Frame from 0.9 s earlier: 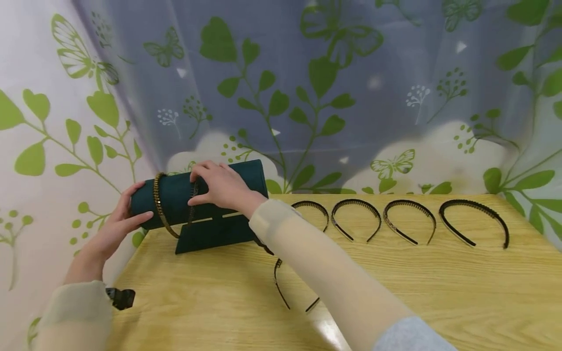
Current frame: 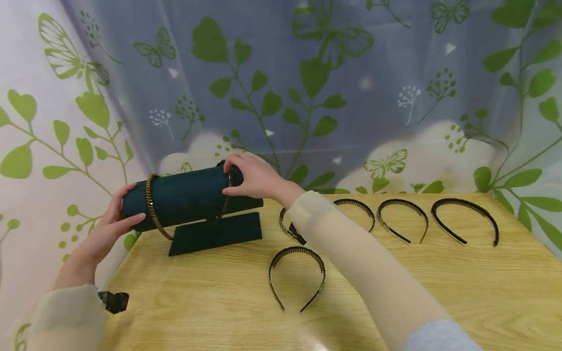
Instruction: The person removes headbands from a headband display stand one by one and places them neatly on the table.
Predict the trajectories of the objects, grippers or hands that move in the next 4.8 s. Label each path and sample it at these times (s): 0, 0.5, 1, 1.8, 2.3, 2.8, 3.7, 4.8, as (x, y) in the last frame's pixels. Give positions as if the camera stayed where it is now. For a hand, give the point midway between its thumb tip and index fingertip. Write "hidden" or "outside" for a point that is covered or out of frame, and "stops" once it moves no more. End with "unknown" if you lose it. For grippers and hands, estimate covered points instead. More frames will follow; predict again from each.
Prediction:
dark toothed headband: (228, 187) (242, 184) (237, 182) (241, 181) (259, 178) (285, 186) (352, 214) (369, 265)
right hand: (228, 183) (239, 174) (236, 176) (239, 175) (254, 172) (283, 181) (349, 211) (356, 256)

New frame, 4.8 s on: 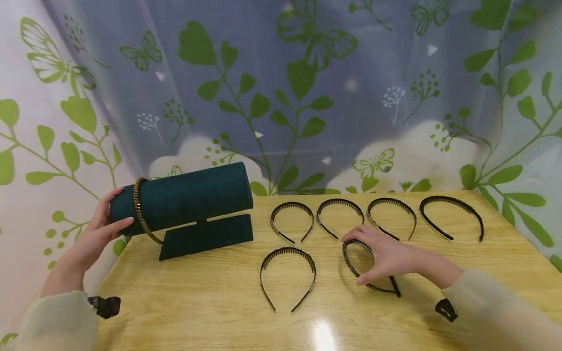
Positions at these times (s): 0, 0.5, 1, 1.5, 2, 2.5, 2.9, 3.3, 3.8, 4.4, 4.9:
dark toothed headband: (358, 263) (351, 272) (360, 270) (361, 270) (359, 272) (357, 268) (354, 268) (342, 265) stops
right hand: (345, 255) (335, 269) (358, 243) (359, 245) (367, 253) (375, 257) (373, 256) (363, 241) (304, 204) (228, 172) (183, 185)

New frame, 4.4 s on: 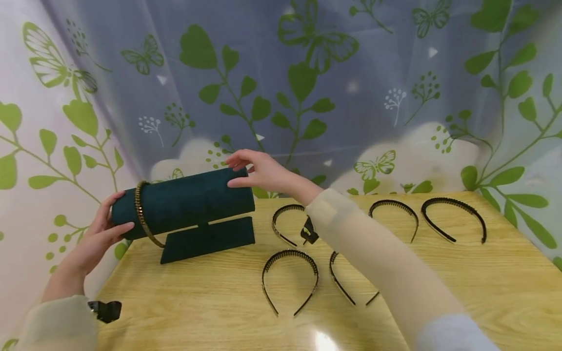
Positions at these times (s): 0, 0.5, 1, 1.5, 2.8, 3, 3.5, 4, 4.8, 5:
gold toothed headband: (140, 212) (140, 212) (141, 214) (143, 211) (178, 202) (191, 199) (219, 194) (235, 189) (238, 189) (241, 188)
right hand: (230, 174) (185, 188) (151, 198) (148, 205) (172, 198) (185, 194) (213, 187) (228, 181) (232, 186) (234, 184)

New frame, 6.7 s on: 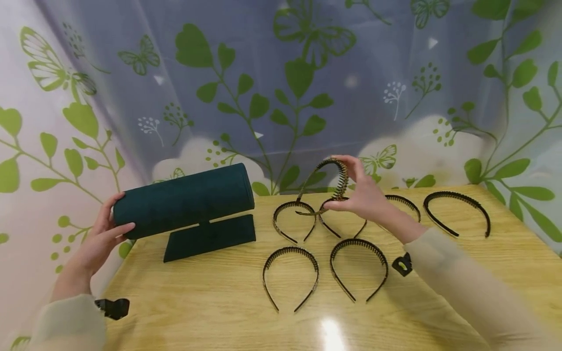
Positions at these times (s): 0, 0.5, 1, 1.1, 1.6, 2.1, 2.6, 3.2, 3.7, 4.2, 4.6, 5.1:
gold toothed headband: (332, 185) (419, 209) (458, 232) (462, 238) (433, 247) (424, 258) (430, 273) (438, 273) (440, 277) (438, 282) (432, 277) (424, 268)
right hand: (328, 181) (412, 203) (443, 222) (442, 226) (413, 231) (398, 245) (397, 259) (410, 241) (427, 244) (431, 251) stops

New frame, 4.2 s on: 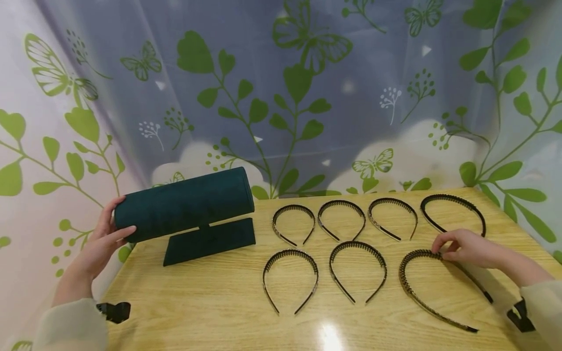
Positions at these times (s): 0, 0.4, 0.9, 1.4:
gold toothed headband: (436, 283) (430, 278) (422, 269) (423, 269)
right hand: (428, 253) (431, 254) (431, 253) (429, 234)

